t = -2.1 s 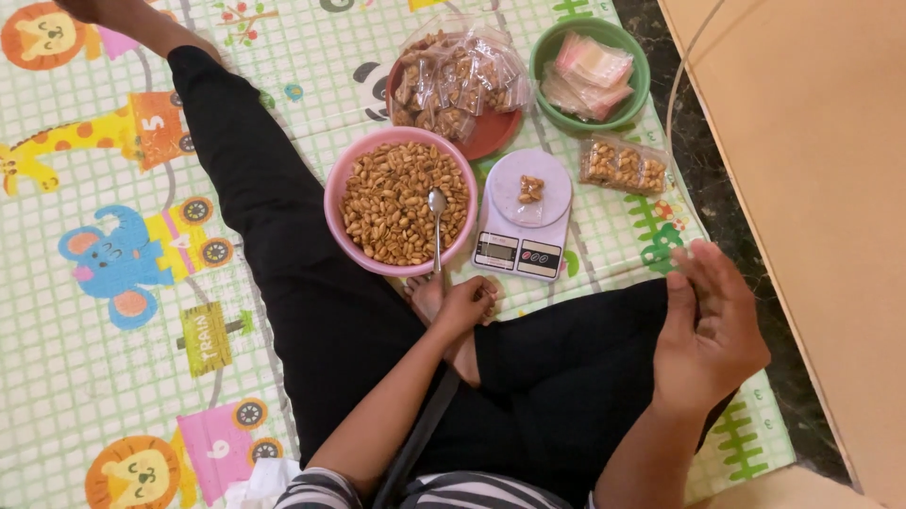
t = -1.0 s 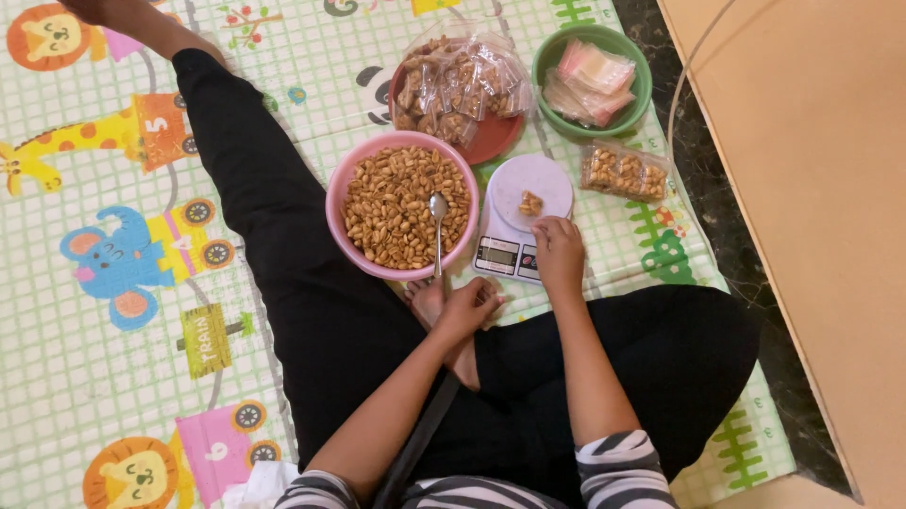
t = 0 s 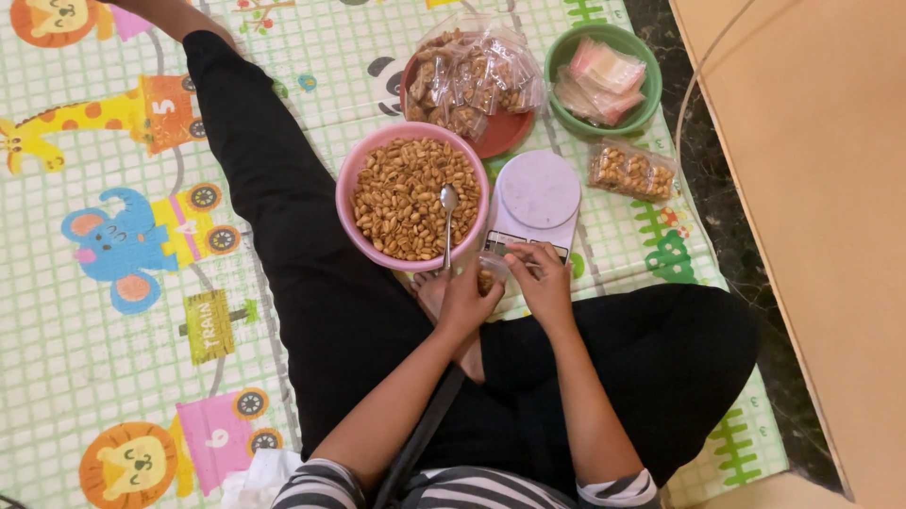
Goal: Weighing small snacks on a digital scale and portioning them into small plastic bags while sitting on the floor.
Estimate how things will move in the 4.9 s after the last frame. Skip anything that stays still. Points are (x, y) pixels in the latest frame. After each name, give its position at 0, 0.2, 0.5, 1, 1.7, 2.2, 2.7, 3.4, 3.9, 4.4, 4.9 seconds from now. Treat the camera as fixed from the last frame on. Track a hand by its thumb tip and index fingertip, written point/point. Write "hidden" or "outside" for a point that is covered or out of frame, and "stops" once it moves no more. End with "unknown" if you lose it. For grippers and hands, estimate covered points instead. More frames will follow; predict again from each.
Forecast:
small clear plastic bag of snacks: (494, 269) (495, 272) (499, 276) (500, 280) (498, 284) (496, 287) (500, 286) (497, 282) (500, 280) (500, 280) (505, 287)
metal spoon: (449, 223) (449, 223) (449, 223) (449, 223) (446, 226) (537, 218) (539, 270) (531, 274) (528, 272) (531, 274) (546, 283)
left hand: (509, 287)/(489, 271) (502, 295)/(492, 260) (503, 299)/(501, 264) (513, 298)/(502, 269) (502, 304)/(492, 289) (513, 297)/(497, 273) (513, 303)/(503, 274) (501, 291)/(493, 257) (506, 294)/(488, 251) (504, 293)/(489, 252) (504, 294)/(500, 264)
right hand: (505, 258)/(507, 249) (505, 266)/(505, 258) (508, 274)/(510, 257) (517, 263)/(519, 258) (450, 262)/(439, 262) (581, 222)/(559, 222) (570, 270)/(556, 279) (573, 264)/(555, 274) (572, 266)/(554, 275) (576, 262)/(556, 274) (591, 261)/(573, 273)

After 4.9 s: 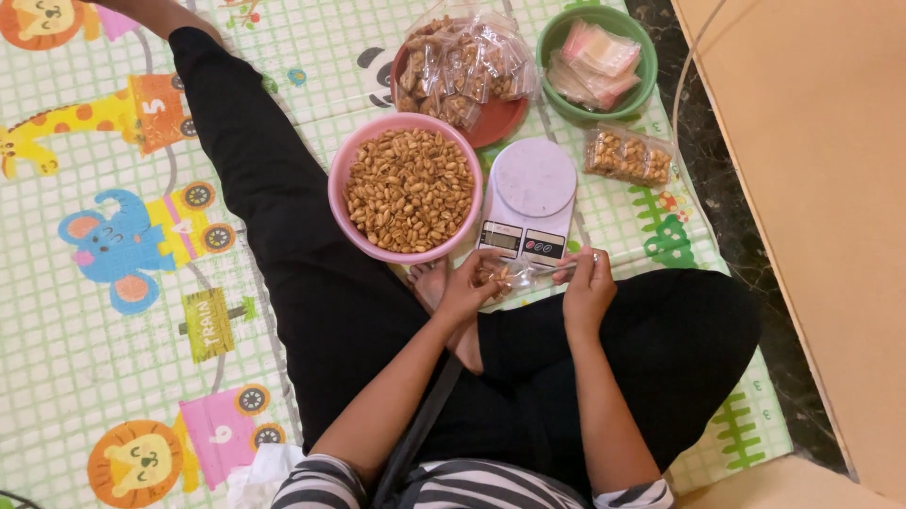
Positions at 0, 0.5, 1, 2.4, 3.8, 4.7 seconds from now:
metal spoon: (544, 271) (567, 262) (489, 216) (442, 215) stops
left hand: (503, 284)/(498, 253) (499, 282)/(500, 262) (501, 284)/(497, 275) (509, 293)/(505, 283) stops
right hand: (589, 248)/(571, 261) (616, 247)/(602, 249) (518, 223)/(509, 215) (471, 207)/(472, 209) (503, 218)/(491, 218) (478, 212)/(470, 207)

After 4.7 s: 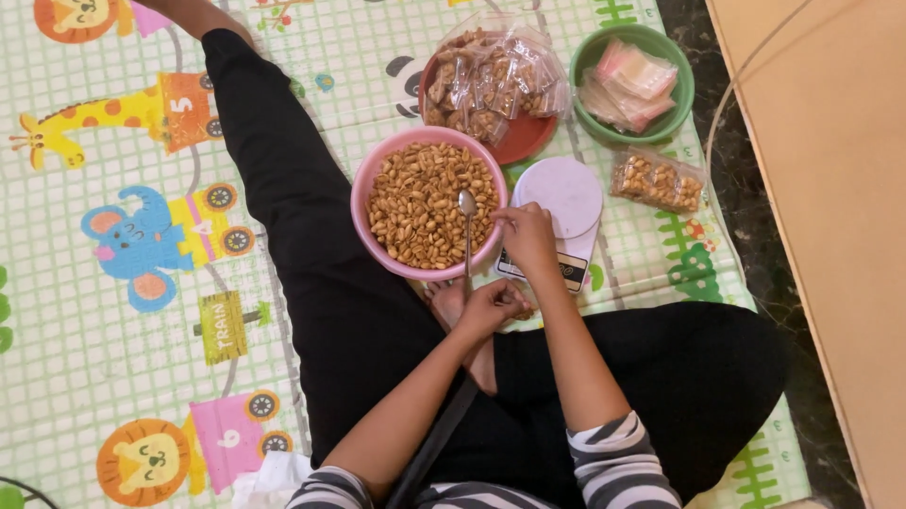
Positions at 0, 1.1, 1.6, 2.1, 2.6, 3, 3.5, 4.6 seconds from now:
small clear plastic bag of snacks: (515, 298) (526, 294) (566, 199) stops
left hand: (531, 307)/(525, 299) (516, 290)/(511, 282) (513, 292)/(510, 282) (510, 284)/(507, 296) (508, 292)/(509, 292) (508, 294)/(510, 292) (517, 309)/(514, 262) (524, 327)/(517, 325)
right hand: (502, 226)/(493, 221) (544, 291)/(542, 284) (569, 227)/(567, 207) (715, 292)/(721, 293) (753, 318)/(767, 326) (757, 323)/(755, 313) (762, 323)/(755, 308) (751, 312)/(736, 301)

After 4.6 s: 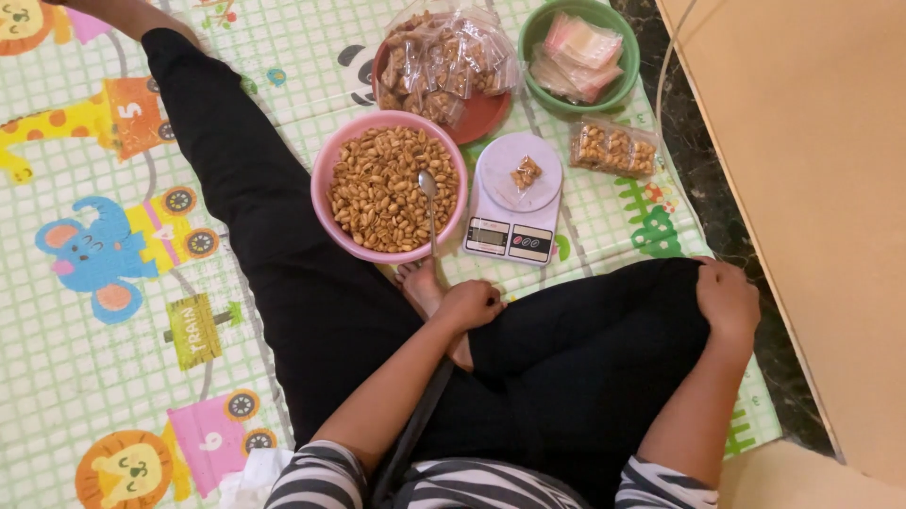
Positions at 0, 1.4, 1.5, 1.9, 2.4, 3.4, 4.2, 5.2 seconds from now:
small clear plastic bag of snacks: (525, 174) (525, 179) (524, 182) (523, 230) (494, 269) hidden (488, 261) (492, 264)
metal spoon: (430, 209) (430, 209) (430, 209) (430, 209) (430, 209) (447, 196) (568, 250) (547, 249)
left hand: (499, 305)/(493, 304) (503, 305)/(499, 303) (503, 304)/(499, 302) (505, 282)/(498, 259) (497, 274)/(496, 262) (486, 276)/(481, 267) (487, 276)/(483, 256) (493, 276)/(488, 256)
right hand: (709, 269)/(697, 261) (510, 217)/(518, 204) (512, 215)/(515, 208) (545, 225)/(544, 220) (522, 243)/(525, 236) (456, 236)/(462, 213) (624, 237)/(607, 238) (587, 237)/(574, 242)

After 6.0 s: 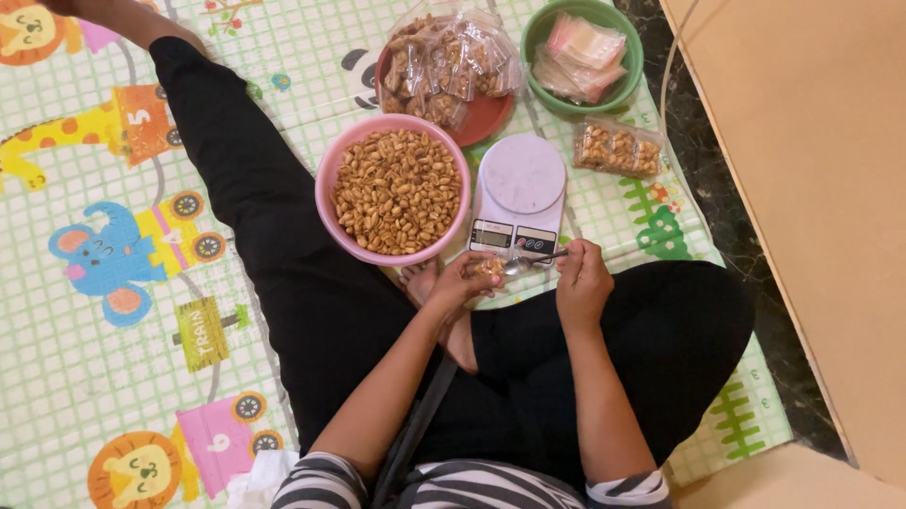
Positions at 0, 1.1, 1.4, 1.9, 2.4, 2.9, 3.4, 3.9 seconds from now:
metal spoon: (537, 260) (541, 254) (553, 254) (554, 241) (440, 192) stops
left hand: (498, 281)/(490, 255) (499, 277)/(494, 258) (499, 278)/(495, 258) (496, 267)/(495, 258) (491, 279)/(487, 268) (490, 284)/(488, 275) (498, 280)/(495, 271) (499, 277)/(499, 269)
right hand: (575, 240)/(567, 247) (581, 236)/(566, 246) (601, 236)/(584, 246) (604, 234)/(588, 235) (448, 220)/(451, 215) (441, 244)/(459, 227) (507, 280)/(518, 255) (518, 279)/(516, 270)

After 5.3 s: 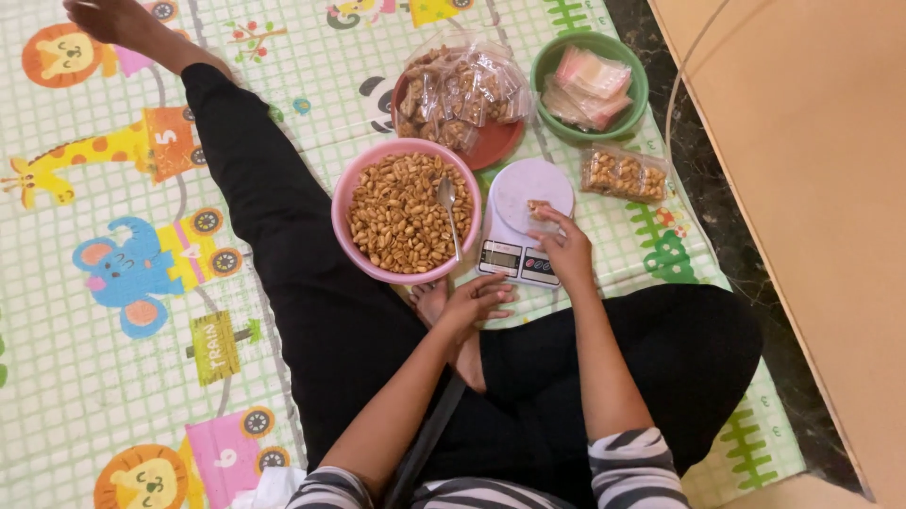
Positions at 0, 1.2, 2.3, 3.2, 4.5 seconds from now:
left hand: (504, 293)/(503, 272) (465, 261)/(484, 262) (468, 262)/(484, 262) stops
right hand: (540, 239)/(540, 210) (524, 253)/(531, 204) (558, 223)/(556, 194) (547, 220)/(537, 197) (587, 212)/(602, 193)

